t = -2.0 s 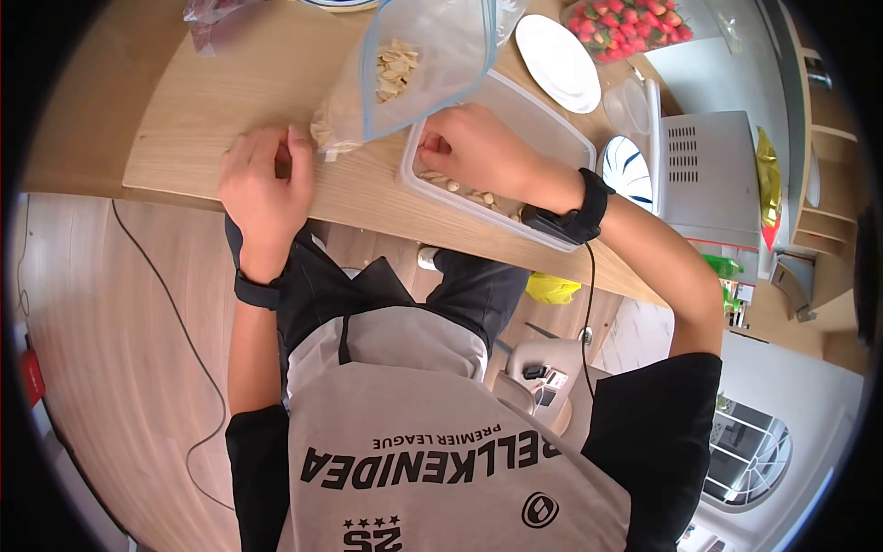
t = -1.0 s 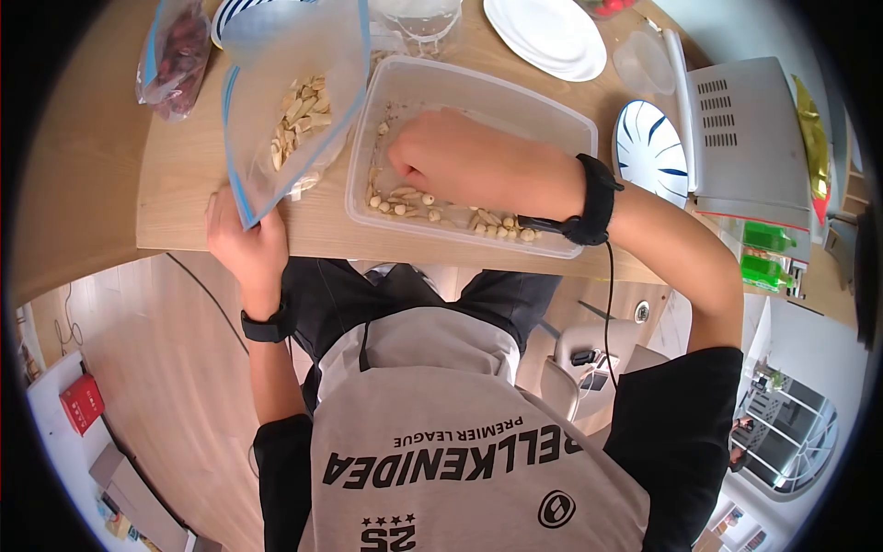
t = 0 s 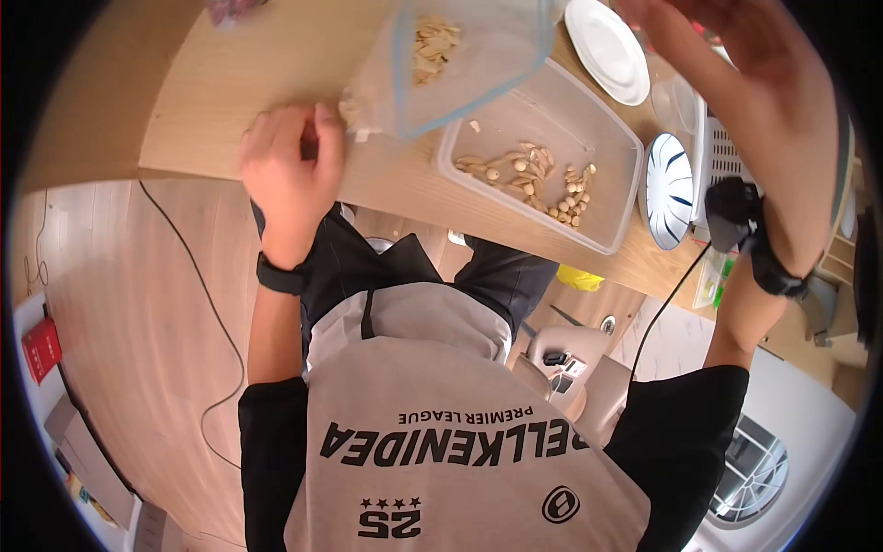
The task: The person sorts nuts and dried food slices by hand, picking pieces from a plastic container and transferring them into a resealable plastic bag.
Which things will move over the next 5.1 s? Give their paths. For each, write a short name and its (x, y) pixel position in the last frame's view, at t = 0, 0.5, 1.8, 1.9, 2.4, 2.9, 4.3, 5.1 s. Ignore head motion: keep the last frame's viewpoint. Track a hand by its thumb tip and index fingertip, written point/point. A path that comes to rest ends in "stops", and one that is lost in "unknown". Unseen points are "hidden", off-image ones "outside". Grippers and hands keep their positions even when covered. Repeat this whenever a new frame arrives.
right hand: (611, 10)/outside (641, 46)/(623, 13) (466, 173)/(459, 165) (461, 175)/(452, 166) (458, 181)/(450, 168) (596, 116)/(590, 98) (487, 115)/(485, 111) (476, 121)/(477, 115)

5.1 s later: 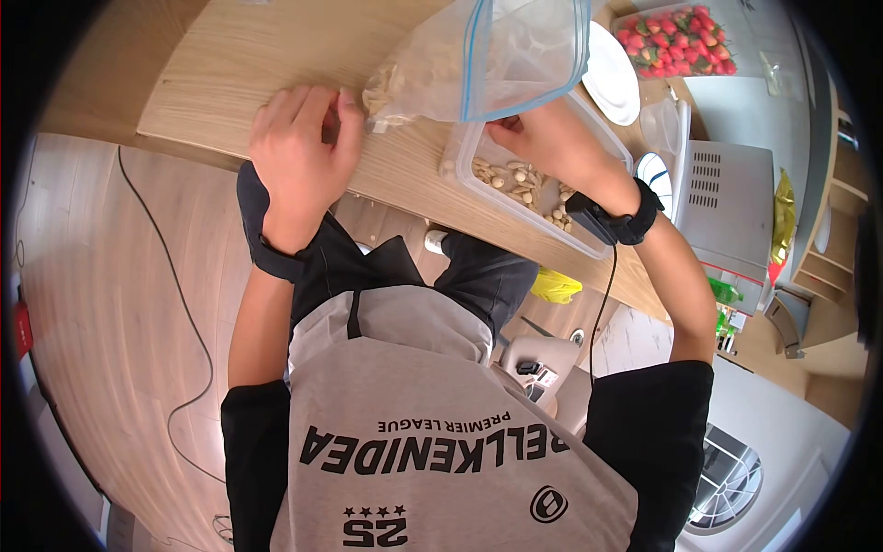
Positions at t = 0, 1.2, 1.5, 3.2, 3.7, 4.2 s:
left hand: (349, 93)/(338, 109) (247, 184)/(214, 128) unknown
right hand: (490, 125)/(490, 120) (672, 181)/(677, 185) (649, 244)/(638, 240) (604, 239)/(596, 239) (604, 241)/(592, 250) (598, 235)/(592, 235)

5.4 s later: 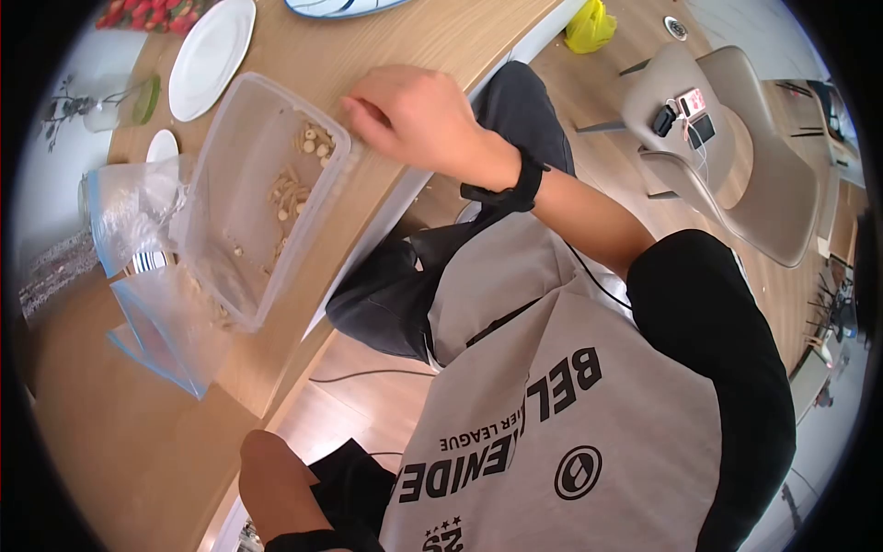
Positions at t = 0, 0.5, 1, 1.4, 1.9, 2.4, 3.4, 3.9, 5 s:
clear zip bag of pale dried slices: (175, 322) (175, 322) (175, 322) (175, 322) (175, 322) (188, 356) (197, 376) hidden hidden

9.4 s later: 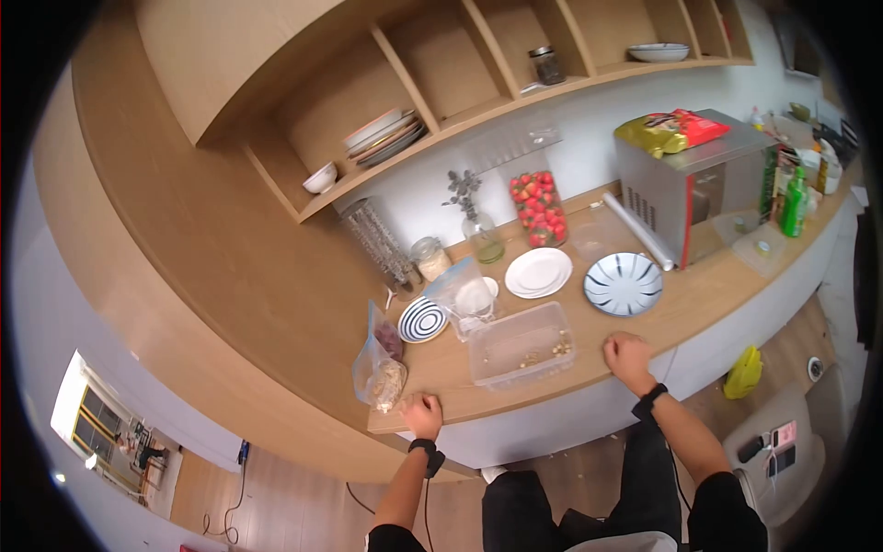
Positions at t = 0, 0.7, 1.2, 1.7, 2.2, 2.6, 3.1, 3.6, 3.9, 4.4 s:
left hand: (431, 397)/(429, 400) (460, 429)/(435, 406) (467, 426)/(434, 402) (457, 396)/(432, 381) (452, 386)/(431, 372) (450, 375)/(428, 363) stops
right hand: (611, 341)/(613, 345) (611, 363)/(619, 343) (606, 375)/(621, 339) (602, 356)/(616, 325) (612, 354)/(612, 333) (596, 337)/(604, 339) (599, 329)/(605, 335) stops

